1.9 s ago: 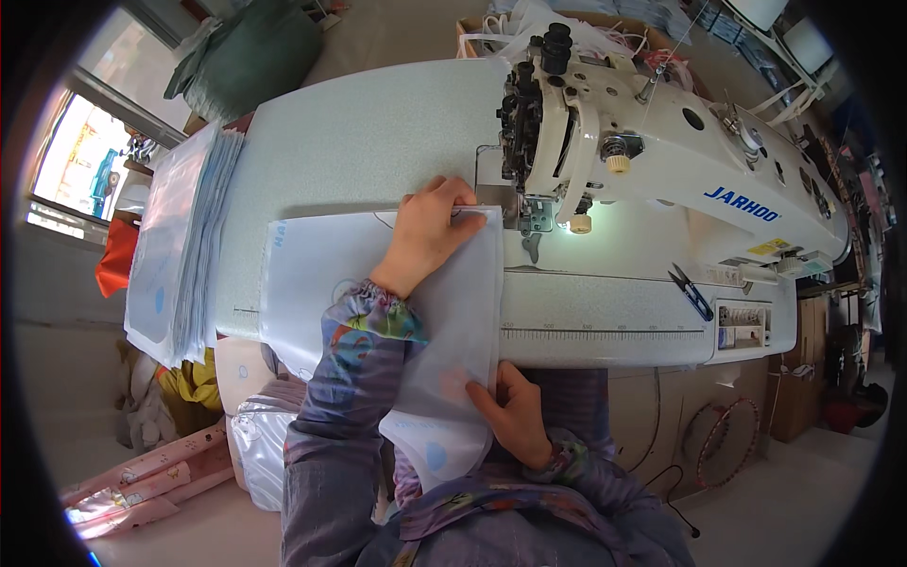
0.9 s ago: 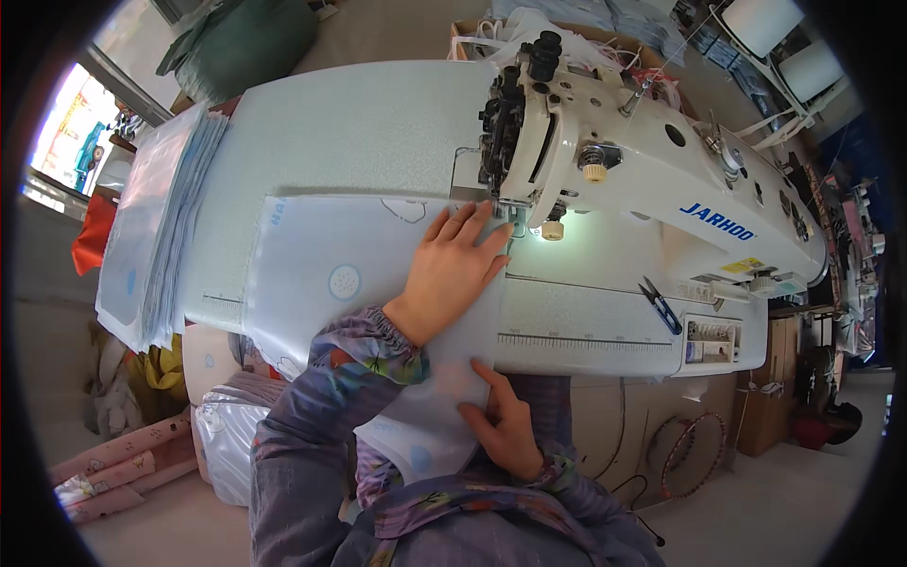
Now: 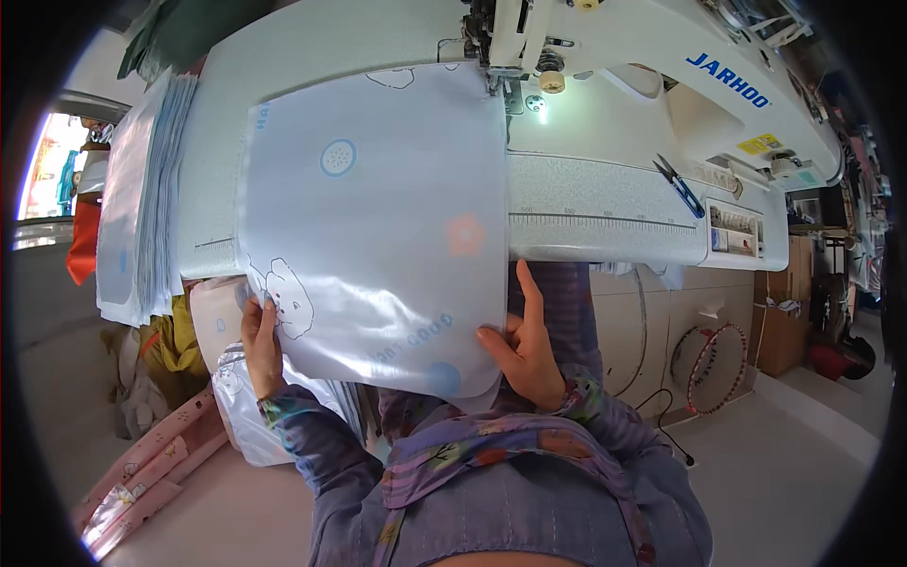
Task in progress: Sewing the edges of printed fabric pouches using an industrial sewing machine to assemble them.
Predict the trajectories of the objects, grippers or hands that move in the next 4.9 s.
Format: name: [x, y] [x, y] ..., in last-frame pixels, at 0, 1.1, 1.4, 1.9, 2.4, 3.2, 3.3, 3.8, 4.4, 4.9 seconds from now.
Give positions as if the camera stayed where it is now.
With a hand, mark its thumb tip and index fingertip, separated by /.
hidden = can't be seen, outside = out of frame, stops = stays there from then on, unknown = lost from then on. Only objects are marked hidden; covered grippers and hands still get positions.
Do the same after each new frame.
light blue printed fabric pouch: [380, 234] [368, 153] [366, 113] [360, 72] [335, 163] [340, 184] [340, 185] [350, 193] [353, 162] [357, 164]
left hand: [268, 303]/[268, 287] [253, 237]/[254, 242] [254, 193]/[246, 209] [258, 153]/[248, 163] [334, 295]/[332, 292] [398, 333]/[417, 300] [395, 336]/[419, 305] [437, 334]/[460, 302] [454, 271]/[481, 247] [343, 301]/[370, 262]
right hand: [483, 335]/[518, 267] [496, 257]/[491, 208] [490, 203]/[490, 173] [461, 198]/[468, 136] [489, 211]/[494, 156] [443, 305]/[473, 226] [453, 302]/[466, 230] [491, 173]/[501, 123] [526, 268]/[493, 242] [505, 279]/[488, 263]

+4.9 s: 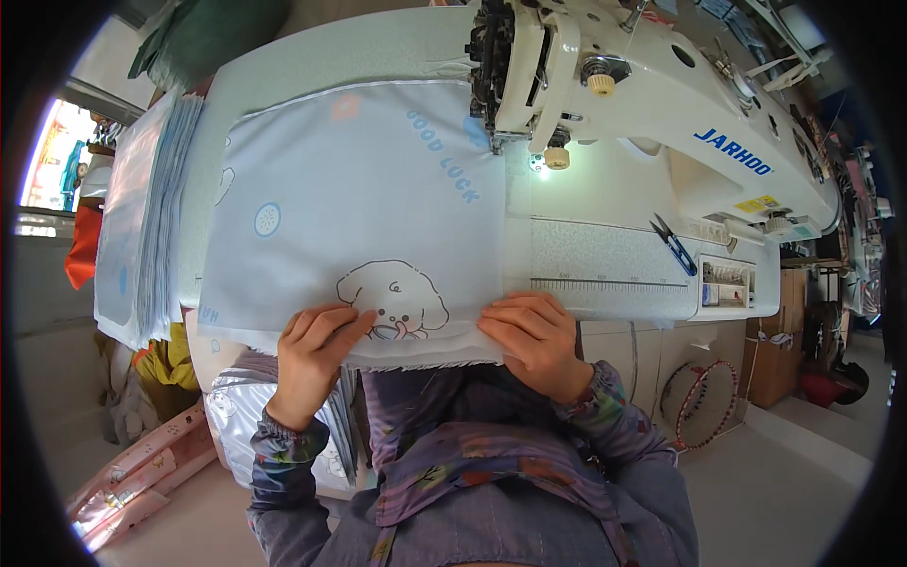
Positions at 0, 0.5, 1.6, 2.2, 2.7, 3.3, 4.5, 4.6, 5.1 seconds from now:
light blue printed fabric pouch: [361, 215] [353, 163] [334, 213] [362, 247] [373, 227] [376, 154] [381, 81] [374, 81] [343, 266]
left hand: [343, 348]/[371, 314] [344, 289]/[370, 261] [443, 285]/[460, 248] [227, 336]/[243, 332] [271, 346]/[275, 346] [263, 258]/[258, 275] [268, 172]/[290, 137] [272, 182]/[294, 151] [422, 408]/[452, 379]
right hand: [500, 336]/[484, 322] [502, 293]/[485, 267] [486, 235]/[493, 186] [478, 271]/[473, 224] [494, 262]/[485, 213] [501, 259]/[492, 211] [500, 237]/[492, 195] [500, 236]/[492, 196] [487, 227]/[494, 176]

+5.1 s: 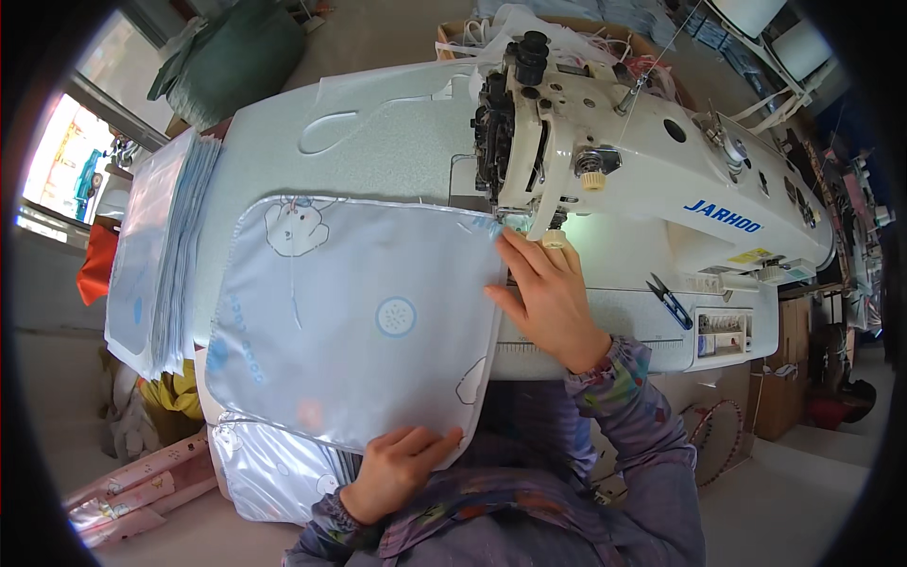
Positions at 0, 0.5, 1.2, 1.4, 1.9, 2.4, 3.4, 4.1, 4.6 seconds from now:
light blue printed fabric pouch: [354, 319] [358, 292] [362, 176] [362, 156] [349, 143] [270, 290] [244, 471] stops
light blue printed fabric pouch: [146, 248] [146, 248] [146, 248] [146, 248] [146, 248] [146, 248] [146, 248] [135, 252] [328, 314]
left hand: [427, 457]/[456, 432] [459, 413]/[489, 387] [462, 291]/[490, 272] [461, 257]/[487, 242] [476, 220]/[482, 211] [272, 395]/[273, 377] [328, 512]/[307, 524] [147, 294]/[147, 290] [406, 425]/[419, 398]
right hand: [492, 291]/[499, 242] [502, 291]/[507, 247] [522, 274]/[507, 248] [522, 276]/[507, 249] [521, 275]/[506, 246] [419, 324]/[387, 298] [431, 442]/[411, 424] [442, 401]/[427, 385] [436, 384]/[435, 335]

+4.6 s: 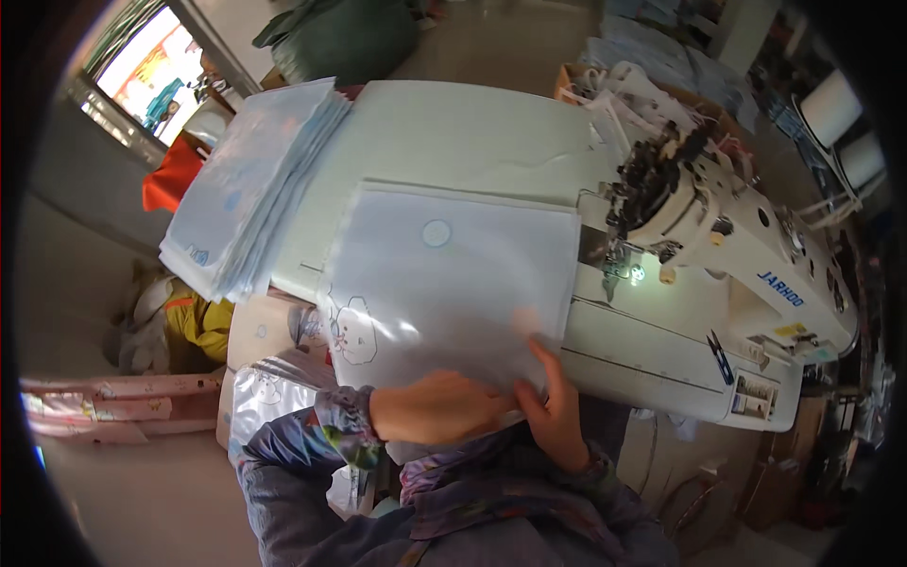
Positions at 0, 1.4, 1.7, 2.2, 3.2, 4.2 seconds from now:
light blue printed fabric pouch: [453, 291] [485, 323] [485, 323] [505, 322] [479, 322] [479, 330]
left hand: [486, 413]/[504, 392] [567, 241]/[550, 237] [569, 251]/[570, 238] [597, 301]/[608, 263] [347, 347]/[340, 336] [337, 366]/[342, 354]
right hand: [522, 383]/[535, 339] [525, 414]/[554, 382] [523, 414]/[541, 378] [533, 422]/[545, 393] [541, 426]/[558, 396] [534, 454]/[557, 406]

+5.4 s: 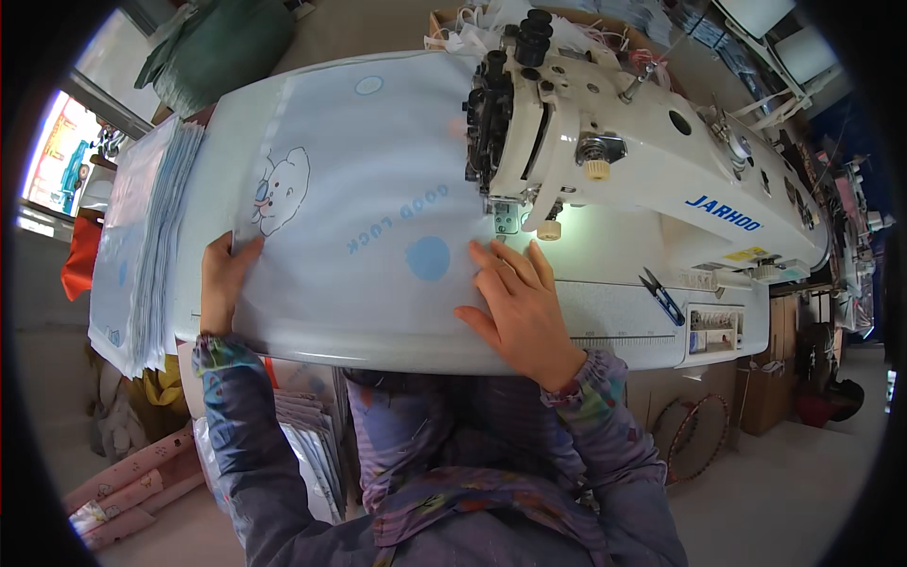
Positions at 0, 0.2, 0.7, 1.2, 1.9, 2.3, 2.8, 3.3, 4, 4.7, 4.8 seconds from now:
light blue printed fabric pouch: [368, 198] [367, 175] [359, 172] [335, 267] [338, 277] [341, 287] [356, 277] [352, 205] [340, 205] [342, 261] [348, 282]
left hand: [257, 243]/[256, 249] [261, 216]/[253, 224] [257, 236]/[247, 246] [319, 390]/[312, 372] [363, 414]/[376, 385] [396, 428]/[424, 400] [454, 397]/[478, 367] [389, 329]/[429, 299] [406, 294]/[445, 265] [226, 251]/[206, 245] [225, 277]/[212, 278]
right hand: [464, 313]/[475, 279] [447, 314]/[457, 253] [449, 298]/[462, 239] [481, 313]/[490, 280] [412, 397]/[405, 400] [490, 306]/[497, 278] [491, 302]/[490, 247] [494, 306]/[487, 254] [482, 296]/[484, 237] [494, 289]/[494, 244] [479, 293]/[477, 245]

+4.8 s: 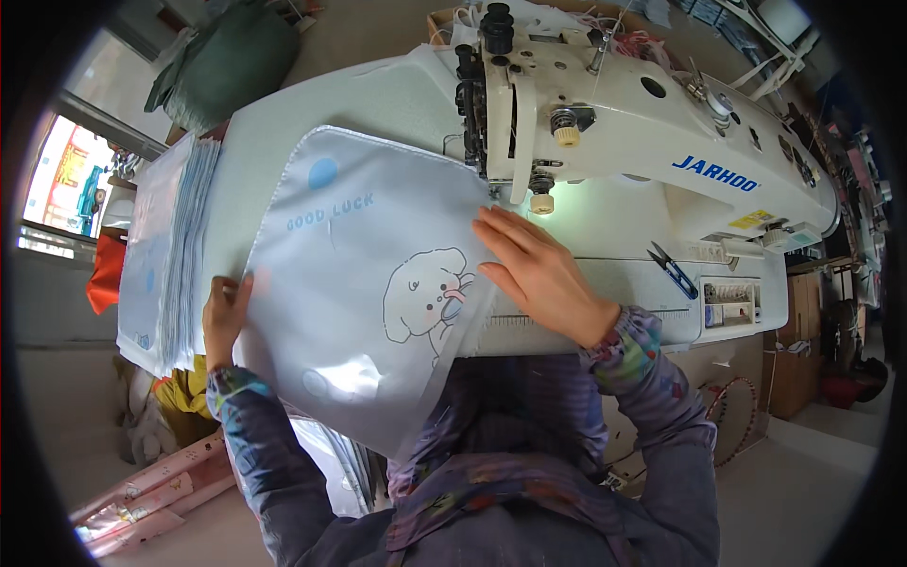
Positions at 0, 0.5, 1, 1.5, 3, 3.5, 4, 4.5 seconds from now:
light blue printed fabric pouch: [361, 276] [360, 276] [376, 272] [375, 229] [368, 135] [359, 313] [356, 268] [348, 201]
left hand: [244, 281]/[232, 284] [240, 361]/[252, 355] [270, 386]/[278, 382] [275, 338]/[281, 344] [280, 248]/[298, 220] [458, 440]/[488, 411] [469, 382]/[498, 351] [458, 311]/[487, 284]
right hand: [485, 277]/[480, 230] [482, 282]/[480, 226] [493, 290]/[482, 235] [498, 287]/[491, 240] [499, 276]/[491, 234] [493, 263]/[498, 218] [507, 250]/[502, 221] [516, 247]/[498, 222]

